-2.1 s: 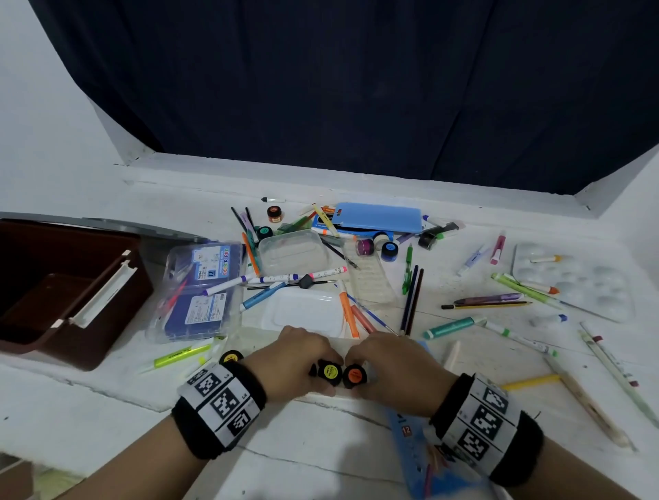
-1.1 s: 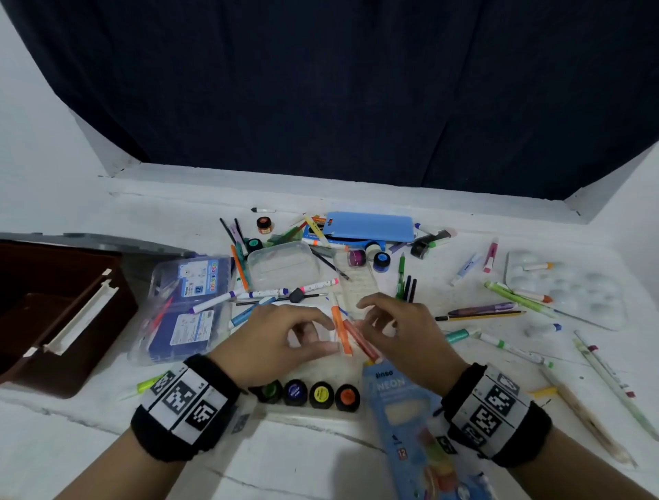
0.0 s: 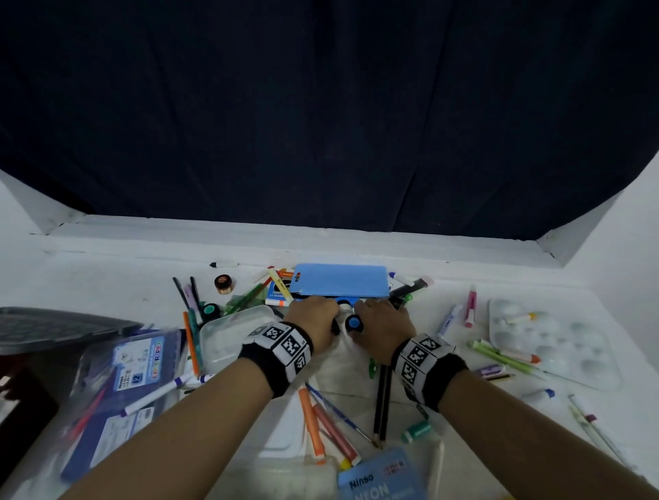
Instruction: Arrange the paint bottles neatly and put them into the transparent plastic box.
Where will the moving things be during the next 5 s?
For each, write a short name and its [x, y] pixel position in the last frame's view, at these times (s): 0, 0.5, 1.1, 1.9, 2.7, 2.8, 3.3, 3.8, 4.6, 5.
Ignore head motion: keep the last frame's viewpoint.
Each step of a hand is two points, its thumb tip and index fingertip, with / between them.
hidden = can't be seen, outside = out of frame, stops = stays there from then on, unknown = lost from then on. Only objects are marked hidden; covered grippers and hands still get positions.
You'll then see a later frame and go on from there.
purple paint bottle: [335, 327] [306, 353] [290, 479] [289, 484] [288, 490] stops
blue paint bottle: [354, 324] [345, 365] [319, 489] stops
white paint bottle: [344, 307] [344, 307] [344, 307] [344, 307] [344, 307] [344, 307] [349, 313] [350, 309] [233, 414] [215, 473]
black paint bottle: [395, 302] [395, 302] [395, 302] [395, 302] [395, 302] [395, 302] [395, 299] [394, 312] [311, 419] [269, 467]
left hand: [330, 326]/[332, 320] [317, 373]/[317, 343] outside/[300, 471] outside/[288, 474] [338, 396]/[332, 379] [346, 356]/[342, 340] [353, 313]/[347, 294] [351, 300]/[351, 291] [251, 445]/[241, 403] outside/[227, 473]
right hand: [352, 326]/[358, 316] [339, 380]/[351, 367] outside/[308, 489] outside/[314, 479] [359, 370]/[368, 368] [376, 347]/[383, 343] [395, 299]/[401, 292] [400, 310]/[393, 292] [298, 450]/[300, 417] [256, 497]/[240, 467]

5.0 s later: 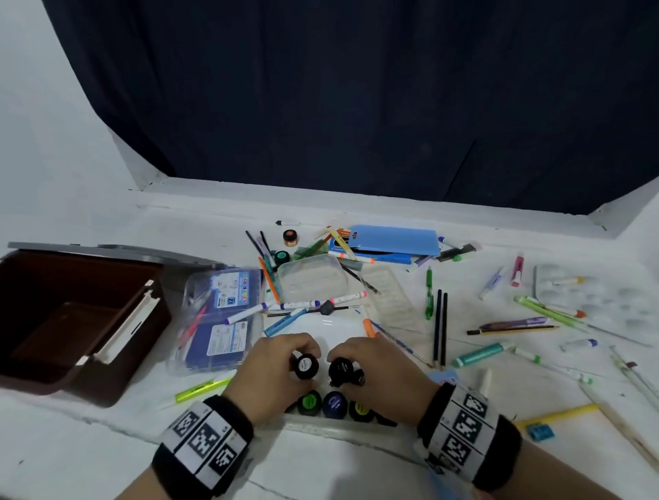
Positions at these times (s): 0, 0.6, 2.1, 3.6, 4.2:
white paint bottle: [305, 365] [313, 374] [313, 376] hidden [313, 373]
teal paint bottle: [281, 258] [281, 258] [281, 258] [280, 255] [261, 245]
brown paint bottle: [290, 237] [290, 237] [290, 237] [297, 228] [314, 242]
left hand: [311, 385]/[318, 361] [317, 381]/[321, 364] [312, 379]/[311, 361] [279, 255]/[285, 252] [271, 254]/[270, 237]
right hand: [341, 381]/[326, 360] [333, 390]/[324, 369] [327, 391]/[335, 367] [303, 229]/[295, 226] [302, 249]/[307, 239]

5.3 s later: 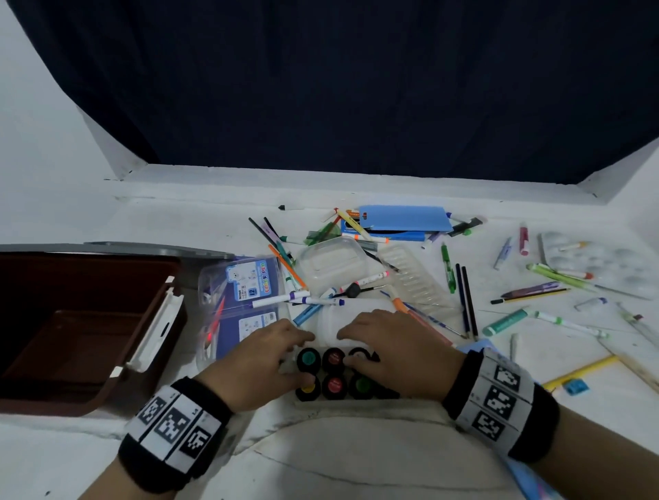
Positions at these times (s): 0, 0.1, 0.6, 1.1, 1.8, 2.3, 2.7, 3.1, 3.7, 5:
neon yellow paint bottle: [413, 386] [413, 386] [414, 386] [425, 388] [427, 470] [426, 471] [426, 471] [426, 471] [426, 471] [416, 438]
orange paint bottle: hidden hidden [441, 386] [456, 388] [457, 469] [458, 471] [458, 471] [458, 471] [458, 471] [444, 441]
purple paint bottle: hidden hidden [407, 360] [419, 355] [418, 432] [419, 434] [419, 434] [419, 434] [419, 434] [413, 405]
blue paint bottle: hidden hidden [430, 361] [447, 357] [446, 434] [449, 435] [449, 435] [449, 435] [449, 435] [442, 406]
white paint bottle: [359, 357] [359, 357] [358, 359] [363, 353] [360, 432] [362, 433] [362, 433] [362, 433] [362, 433] [357, 402]
black paint bottle: [382, 356] [382, 356] [383, 360] [392, 355] [389, 433] [390, 433] [390, 433] [390, 433] [390, 433] [384, 403]
teal paint bottle: [309, 359] [308, 360] [310, 360] [307, 352] [303, 432] [304, 433] [304, 433] [304, 433] [304, 433] [302, 399]
brown paint bottle: [334, 359] [333, 360] [333, 360] [335, 352] [332, 432] [332, 432] [332, 432] [332, 432] [332, 432] [328, 400]
transparent plastic paint box: [369, 375] [369, 375] [372, 375] [376, 371] [373, 450] [373, 447] [375, 447] [377, 450] [372, 446] [366, 417]
left hand: [316, 374]/[320, 331] [318, 383]/[320, 330] [317, 410]/[319, 355] [320, 416]/[322, 342] outside/[314, 409] [327, 397]/[319, 363] [297, 376]/[294, 349] [289, 406]/[304, 409] [306, 437]/[304, 414] [284, 423]/[289, 400]
right hand: [343, 356]/[335, 334] [365, 354]/[358, 328] [430, 408]/[414, 350] [441, 417]/[426, 340] outside/[424, 415] [417, 385]/[426, 352] [446, 368]/[442, 345] [454, 405]/[466, 423] [437, 435]/[443, 405] [428, 417]/[443, 396]

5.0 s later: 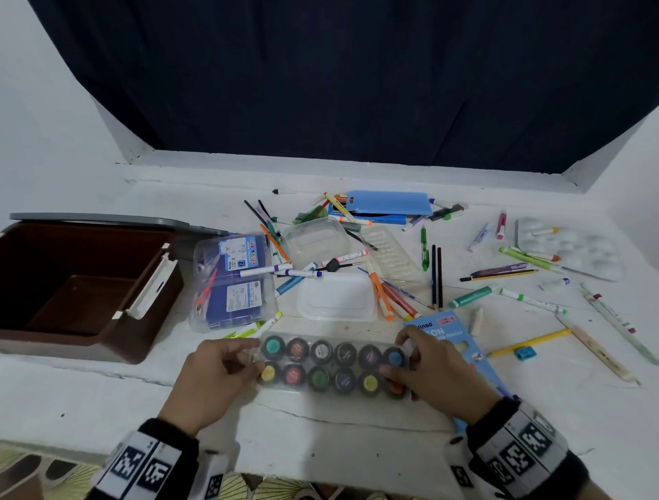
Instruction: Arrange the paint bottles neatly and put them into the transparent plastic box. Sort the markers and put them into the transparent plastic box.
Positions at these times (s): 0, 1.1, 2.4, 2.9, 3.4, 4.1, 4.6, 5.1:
neon yellow paint bottle: [371, 383] [365, 359] [251, 302] [111, 272] [123, 279] [129, 293] stops
orange paint bottle: [395, 388] hidden hidden hidden hidden hidden [148, 294] [148, 294]
purple paint bottle: [370, 357] [364, 337] hidden hidden hidden hidden [140, 276] [140, 276]
blue paint bottle: [394, 358] [383, 336] hidden hidden hidden hidden [158, 278] [158, 278]
white paint bottle: [321, 352] [317, 336] [206, 262] [68, 250] [97, 266] [102, 273] stops
black paint bottle: [345, 355] [340, 336] [232, 270] [94, 248] [107, 261] [120, 275] stops
teal paint bottle: [273, 346] [272, 336] [148, 248] [20, 254] [68, 272] stops
brown paint bottle: [297, 349] [295, 336] [179, 256] [45, 253] [82, 270] stops
transparent plastic paint box: [332, 368] [326, 349] [194, 276] [52, 264] [83, 277] [87, 281] [95, 283] [95, 283]
left hand: [259, 368]/[264, 349] [267, 352]/[254, 353] [61, 275]/[70, 256] outside outside outside/[1, 252] outside/[1, 255] [69, 299]/[86, 290]
right hand: [380, 366]/[397, 350] [374, 355]/[372, 319] [211, 326]/[221, 255] [59, 293]/[80, 241] [76, 296]/[104, 262] [111, 293]/[108, 265] [140, 255]/[134, 258] [225, 330]/[233, 290]

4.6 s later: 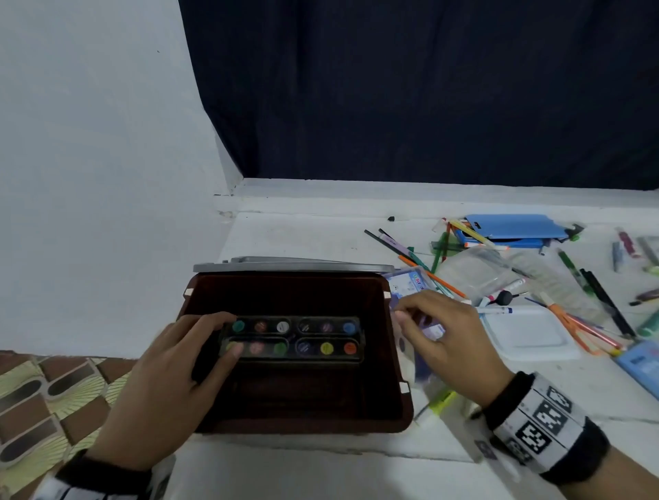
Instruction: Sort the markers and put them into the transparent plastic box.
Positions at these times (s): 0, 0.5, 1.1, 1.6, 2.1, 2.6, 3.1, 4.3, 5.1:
transparent marker case with labels: [417, 304] [413, 320] [415, 311] [481, 261] [537, 382] [517, 412] [509, 426] stops
white marker with purple ends: [450, 307] [450, 307] [450, 307] [450, 307] [450, 307] [450, 307] [450, 307] [534, 296] [645, 423]
white marker with blue ends: [486, 312] [486, 312] [486, 312] [486, 312] [486, 312] [486, 312] [486, 312] [642, 330] outside
left hand: [239, 352]/[239, 324] [399, 380]/[394, 365] [524, 414]/[501, 383] [492, 419]/[472, 388] [501, 394]/[471, 359] [494, 398]/[470, 370] [460, 319]/[458, 307] [521, 296]/[527, 293] [630, 394]/[613, 377]
right hand: [400, 313]/[399, 317] [451, 385]/[432, 335] [468, 336]/[450, 313] [588, 255]/[559, 259] [654, 351]/[632, 357] [632, 377]/[626, 373] [514, 317]/[495, 309] [631, 354]/[618, 286] [655, 422]/[631, 381]

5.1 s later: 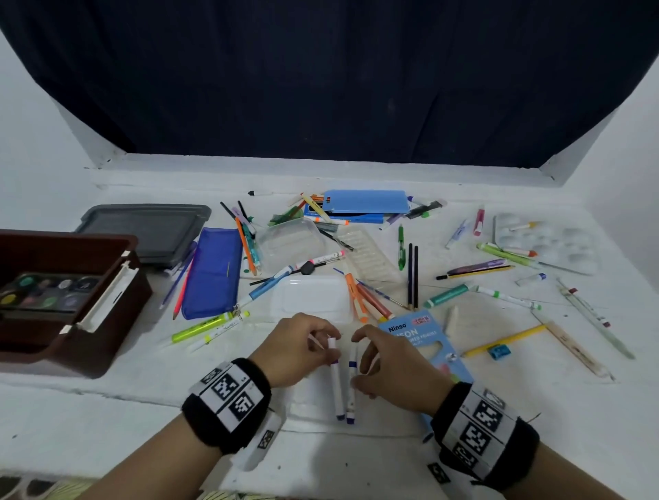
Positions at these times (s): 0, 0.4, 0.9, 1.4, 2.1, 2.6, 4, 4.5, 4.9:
white marker with pink ends: [327, 258] [327, 258] [327, 258] [327, 258] [327, 258] [334, 253] [292, 260] [292, 360] [321, 379]
white marker with orange ends: [327, 221] [327, 221] [327, 221] [327, 221] [327, 221] [327, 221] [369, 254] [341, 360] [338, 380]
left hand: [339, 353]/[339, 339] [343, 380]/[342, 334] [342, 407]/[342, 340] [342, 410]/[341, 346] [329, 302]/[325, 289] [329, 253]/[325, 255] [300, 247]/[299, 245] [309, 351]/[281, 359] [337, 365]/[315, 375]
right hand: [349, 379]/[350, 343] [345, 387]/[350, 337] [341, 392]/[349, 352] [344, 385]/[352, 361] [358, 302]/[370, 291] [354, 222]/[351, 225] [361, 263]/[363, 234] [338, 371]/[337, 324] [328, 384]/[331, 339]

